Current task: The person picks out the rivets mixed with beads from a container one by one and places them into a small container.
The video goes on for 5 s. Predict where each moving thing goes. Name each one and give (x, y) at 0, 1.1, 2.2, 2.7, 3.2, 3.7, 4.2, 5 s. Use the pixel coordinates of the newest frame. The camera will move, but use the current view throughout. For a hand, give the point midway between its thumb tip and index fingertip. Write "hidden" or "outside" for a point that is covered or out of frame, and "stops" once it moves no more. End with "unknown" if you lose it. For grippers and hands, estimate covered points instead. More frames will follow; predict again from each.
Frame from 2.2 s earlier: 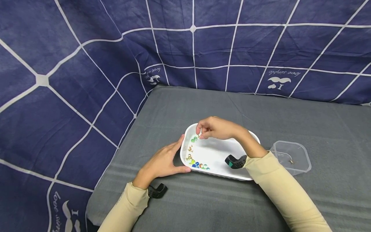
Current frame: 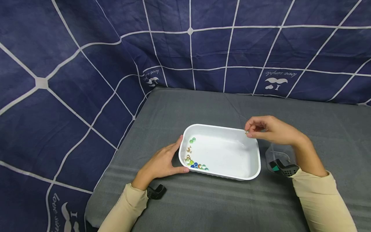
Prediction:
small gold rivet: (246, 133) (280, 124) (294, 137) (288, 155) (288, 155) (288, 155) (288, 155) hidden
right hand: (247, 136) (282, 127) (309, 124) (308, 124) (302, 125) (291, 126) (279, 123) (256, 122)

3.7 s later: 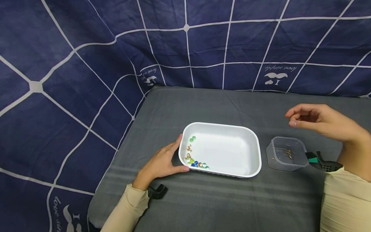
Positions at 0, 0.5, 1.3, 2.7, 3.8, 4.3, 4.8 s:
right hand: (291, 122) (279, 119) (256, 119) (223, 120) (202, 126) (198, 131) (196, 136)

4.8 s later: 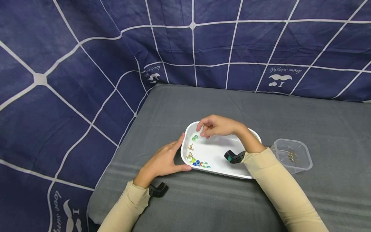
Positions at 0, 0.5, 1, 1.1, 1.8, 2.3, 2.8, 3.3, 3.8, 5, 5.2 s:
small gold rivet: (191, 147) (191, 147) (191, 147) (191, 147) (191, 148) (191, 149) (192, 149) (192, 147) (194, 143) (200, 136) (201, 135)
right hand: (198, 135) (196, 141) (193, 147) (193, 148) (192, 152) (192, 153) (193, 153) (194, 150) (195, 146) (198, 139) (199, 138)

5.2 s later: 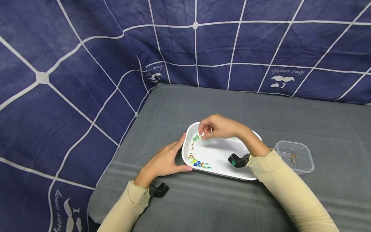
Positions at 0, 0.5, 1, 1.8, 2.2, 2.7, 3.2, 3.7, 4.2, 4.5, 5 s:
small gold rivet: (202, 136) (207, 136) (217, 136) (231, 137) (242, 136) (253, 134) (270, 130) (287, 127) (305, 127) hidden hidden
right hand: (201, 139) (207, 138) (216, 139) (231, 141) (243, 140) (255, 138) (272, 135) (290, 131) (308, 131) (315, 130) (312, 130)

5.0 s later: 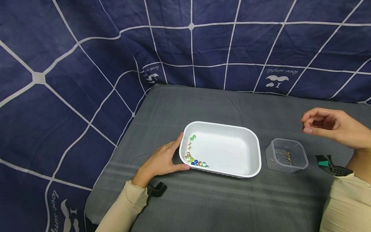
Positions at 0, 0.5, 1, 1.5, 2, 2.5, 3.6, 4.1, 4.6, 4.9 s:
right hand: (306, 128) (304, 128) (299, 128) (283, 126) (267, 123) (256, 119) (228, 117) (216, 116) (202, 117) (197, 125)

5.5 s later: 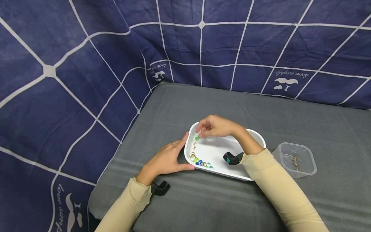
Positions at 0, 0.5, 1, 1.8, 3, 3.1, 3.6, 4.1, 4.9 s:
small gold rivet: (194, 144) (194, 144) (194, 144) (194, 144) (195, 144) (195, 144) (196, 143) (197, 141) (200, 137)
right hand: (197, 137) (197, 143) (196, 146) (194, 147) (195, 146) (195, 146) (197, 143) (198, 141) (202, 137)

